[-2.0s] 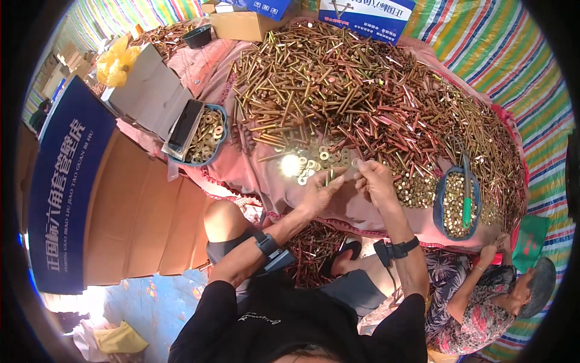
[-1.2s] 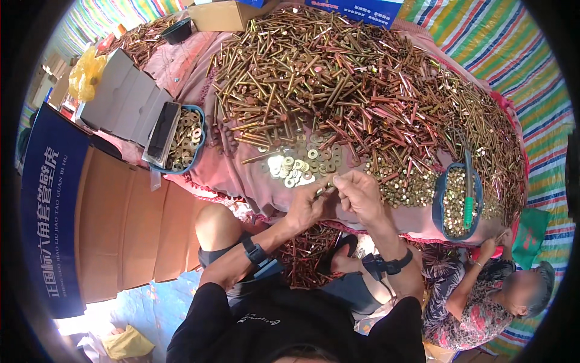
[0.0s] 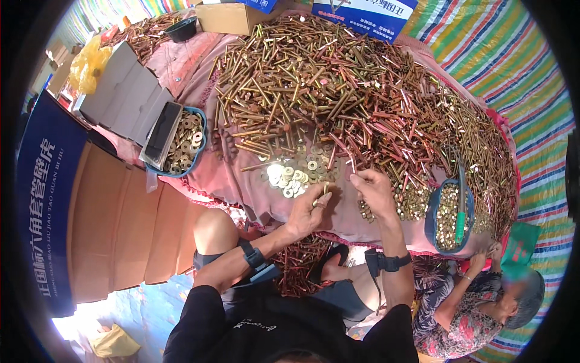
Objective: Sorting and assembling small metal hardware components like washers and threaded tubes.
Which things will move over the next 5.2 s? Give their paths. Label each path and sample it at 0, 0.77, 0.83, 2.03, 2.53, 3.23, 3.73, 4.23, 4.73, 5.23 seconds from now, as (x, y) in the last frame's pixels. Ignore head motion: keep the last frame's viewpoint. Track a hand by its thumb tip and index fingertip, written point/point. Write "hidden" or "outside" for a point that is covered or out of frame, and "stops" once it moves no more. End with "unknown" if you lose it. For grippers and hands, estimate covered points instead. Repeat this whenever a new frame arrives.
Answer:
copper-colored sleeve tube: (353, 166) (325, 193) (326, 194) (327, 195) (330, 197) (331, 199) (330, 198) (328, 202) stops
right hand: (352, 177)/(352, 178) (333, 192)/(335, 172) (334, 195)/(331, 178) (356, 199)/(361, 193) (342, 192)/(339, 181) (340, 195)/(340, 183) (338, 191)/(338, 182) (337, 194)/(341, 186) (329, 194)/(338, 190) (338, 195)/(339, 187)

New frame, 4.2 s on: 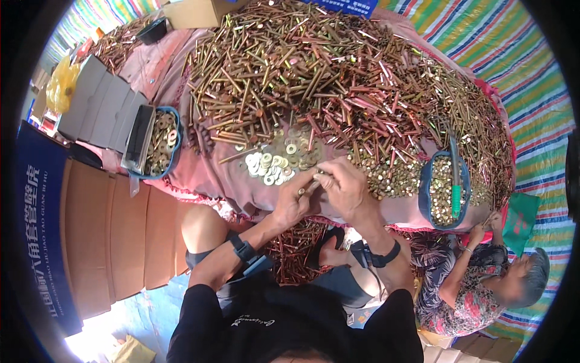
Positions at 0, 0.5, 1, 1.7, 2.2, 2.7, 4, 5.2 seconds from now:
right hand: (320, 176)/(323, 167) (311, 177)/(321, 171) (320, 178)/(320, 169) (320, 177)/(321, 168) (316, 185)/(322, 173) (316, 182)/(323, 172) (334, 153)/(331, 159) (322, 141)/(324, 138)

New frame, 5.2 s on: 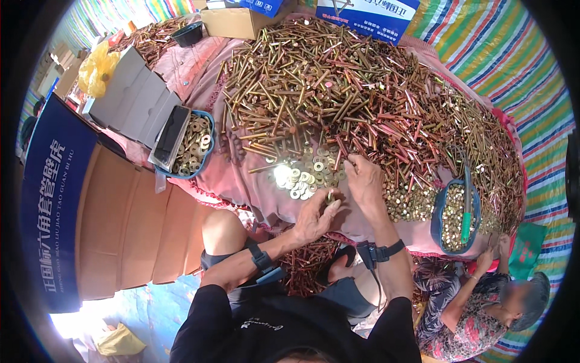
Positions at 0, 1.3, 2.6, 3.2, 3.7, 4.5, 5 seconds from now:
copper-colored sleeve tube: hidden (351, 175) (351, 175) (349, 188) (353, 195) (337, 196) (343, 194)
right hand: (348, 163)/(350, 160) (371, 185)/(369, 182) (357, 187)/(361, 179) (366, 179)/(368, 178) (363, 182)/(368, 179) (362, 195)/(369, 190) (359, 189)/(352, 180)

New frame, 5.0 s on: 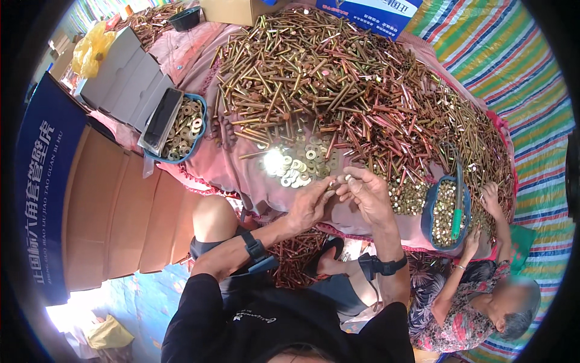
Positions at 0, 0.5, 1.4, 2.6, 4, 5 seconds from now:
small brass nut: (348, 178) (343, 181) (334, 187) hidden hidden hidden
brass-colored bolt: (252, 155) (252, 155) (252, 155) hidden (317, 181) (326, 178)
left hand: (331, 192)/(335, 176) (331, 195)/(335, 182) (329, 198)/(332, 186) (254, 157)/(253, 149) (322, 181)/(324, 181) (327, 188)/(328, 170)
right hand: (351, 180)/(344, 170) (332, 187)/(335, 179) (326, 191)/(335, 184) (342, 157)/(331, 145) (324, 171)/(322, 170) (341, 163)/(345, 149)

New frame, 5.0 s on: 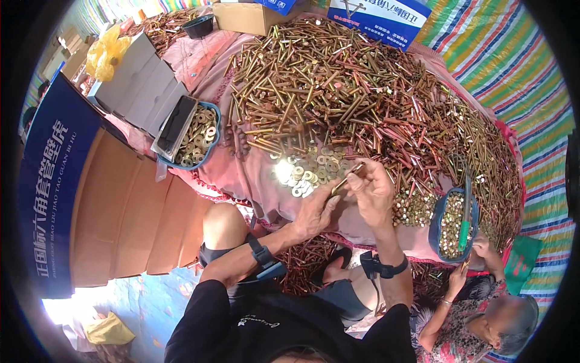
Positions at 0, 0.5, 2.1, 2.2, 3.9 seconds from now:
copper-colored sleeve tube: (353, 172) (331, 186) (329, 193) (329, 194) hidden
right hand: (351, 175)/(356, 161) (349, 190)/(350, 180) (368, 186)/(374, 183) (368, 185)/(373, 181) (337, 198)/(341, 188)

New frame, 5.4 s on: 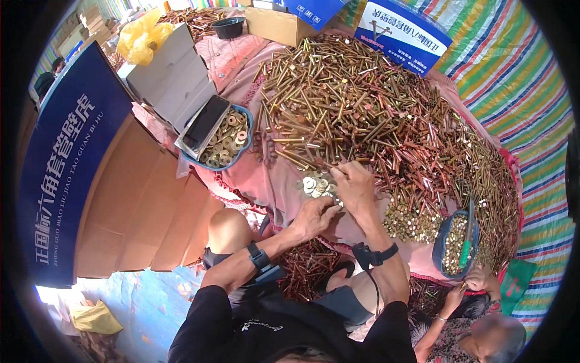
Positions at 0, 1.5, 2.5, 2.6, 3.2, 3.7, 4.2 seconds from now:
brass-colored bolt: (336, 205) (352, 209) stops
copper-colored sleeve tube: hidden hidden (381, 203) (378, 204) (350, 209) stops
left hand: (337, 207)/(334, 209) (353, 216)/(356, 208) stops
right hand: (336, 172)/(340, 170) (365, 198)/(364, 197) (395, 199)/(392, 200) (391, 200)/(390, 199) (370, 205)/(376, 189) (384, 211)/(388, 209) (385, 213)/(389, 211)

